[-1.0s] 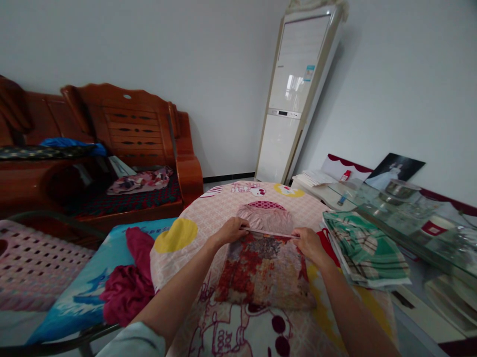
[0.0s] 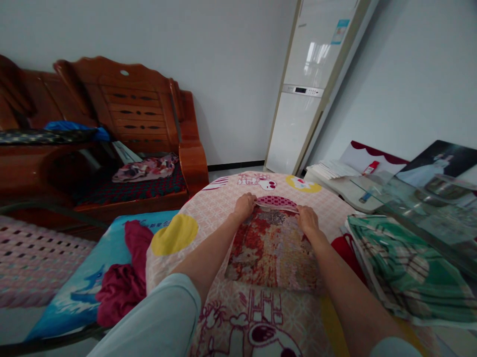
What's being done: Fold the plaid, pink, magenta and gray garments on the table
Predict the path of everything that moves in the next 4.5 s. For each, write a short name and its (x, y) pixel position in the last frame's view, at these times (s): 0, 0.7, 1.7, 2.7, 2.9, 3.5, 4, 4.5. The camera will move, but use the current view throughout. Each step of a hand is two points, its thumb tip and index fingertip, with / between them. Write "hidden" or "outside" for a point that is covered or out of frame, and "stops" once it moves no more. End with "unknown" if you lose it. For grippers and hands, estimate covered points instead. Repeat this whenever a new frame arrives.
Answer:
pink floral garment: (273, 246) (271, 247) (274, 249) (275, 267) (276, 261) (267, 260) (277, 266) (278, 265)
left hand: (254, 205)/(256, 202) (254, 206)/(256, 204) (249, 210)/(253, 208) (246, 255)/(244, 262) (253, 239)/(261, 237) (237, 233)/(239, 225) (240, 236)/(240, 227) (239, 232)/(240, 225)
right hand: (298, 215)/(296, 210) (296, 213)/(290, 206) (306, 220)/(302, 217) (315, 275)/(310, 275) (312, 253)/(301, 244) (272, 263)/(265, 261) (236, 274)/(233, 269) (238, 277)/(236, 282)

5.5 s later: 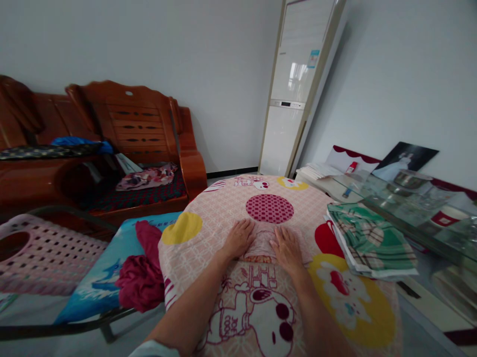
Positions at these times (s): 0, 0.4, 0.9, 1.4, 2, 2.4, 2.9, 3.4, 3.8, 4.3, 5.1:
pink floral garment: (263, 241) (263, 241) (263, 241) (263, 241) (263, 241) (263, 241) (263, 241) (263, 241) (263, 241) (263, 241) (275, 240)
left hand: (254, 235)/(255, 224) (256, 236)/(255, 224) (256, 236)/(254, 223) (256, 235)/(254, 223) (257, 236)/(255, 222) (257, 236)/(254, 222) (257, 236)/(255, 223) (257, 236)/(254, 222) (251, 232)/(250, 222) (239, 227)/(235, 225) (244, 223)/(244, 223)
right hand: (272, 241)/(275, 228) (272, 241)/(276, 228) (275, 240)/(275, 228) (274, 239)/(275, 227) (273, 240)/(275, 227) (273, 240)/(276, 227) (278, 242)/(285, 231) (284, 241)/(290, 230) (285, 242)/(290, 231) (294, 231)/(293, 222) (304, 230)/(303, 229)

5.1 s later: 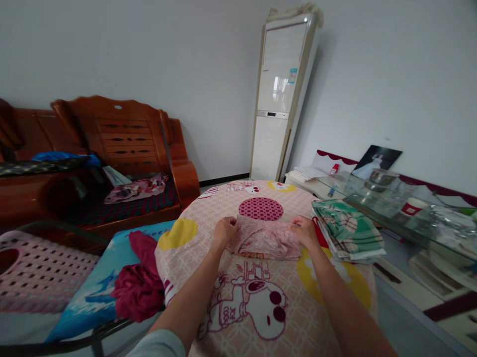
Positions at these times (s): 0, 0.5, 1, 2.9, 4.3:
pink floral garment: (266, 238) (315, 222) (347, 225) (344, 229) (344, 229)
magenta shirt: (139, 284) (139, 284) (139, 284) hidden (241, 232)
left hand: (237, 225)/(237, 225) (290, 196)/(292, 196) unknown
right hand: (292, 227)/(291, 226) (338, 226)/(340, 224) (366, 230)/(370, 222) (284, 243)/(282, 236) (285, 243)/(285, 243)

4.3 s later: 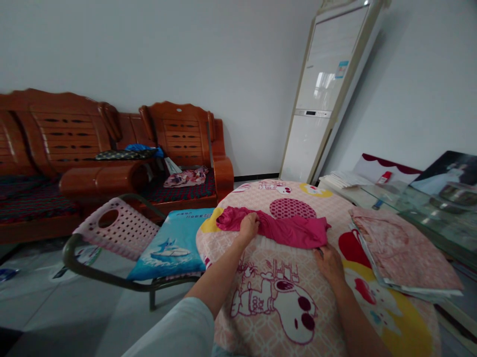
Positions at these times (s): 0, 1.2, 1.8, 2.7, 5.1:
magenta shirt: (273, 228) (276, 226) (270, 224) (277, 229) (298, 247)
left hand: (256, 222)/(259, 221) (257, 219)/(258, 224) (254, 219)/(257, 223) (273, 229)/(277, 231) (256, 201)/(257, 204)
right hand: (316, 249)/(315, 248) (323, 246)/(321, 249) (286, 232)/(281, 233) (310, 226)/(307, 232) (352, 249)/(357, 239)

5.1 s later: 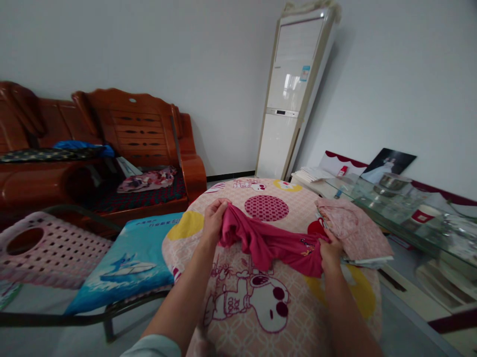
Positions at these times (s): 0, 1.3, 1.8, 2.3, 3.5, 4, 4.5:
magenta shirt: (268, 244) (267, 237) (261, 241) (272, 216) (272, 218) (268, 224) (263, 223)
left hand: (227, 203)/(229, 205) (220, 242)/(229, 220) (213, 211)/(215, 212) (219, 182)/(215, 178) (245, 222)/(243, 220) (218, 212)/(215, 211) unknown
right hand: (318, 238)/(322, 228) (316, 229)/(312, 224) (290, 240)/(284, 236) (307, 211)/(306, 207) (312, 235)/(310, 238) (324, 234)/(323, 234) (301, 245)/(299, 242)

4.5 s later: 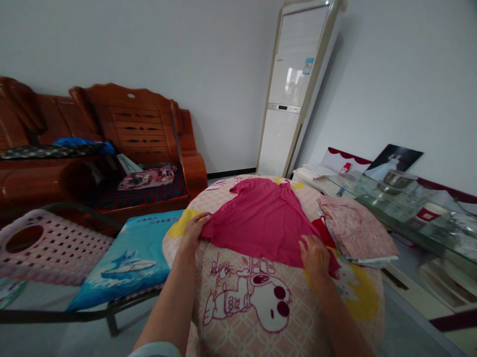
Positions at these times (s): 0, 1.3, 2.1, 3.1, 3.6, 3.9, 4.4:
right hand: (303, 244)/(301, 240) (276, 238)/(273, 241) (281, 246)/(274, 245) (333, 265)/(324, 262) (305, 258)/(297, 255) (282, 259)/(278, 260) (284, 258)/(280, 261)

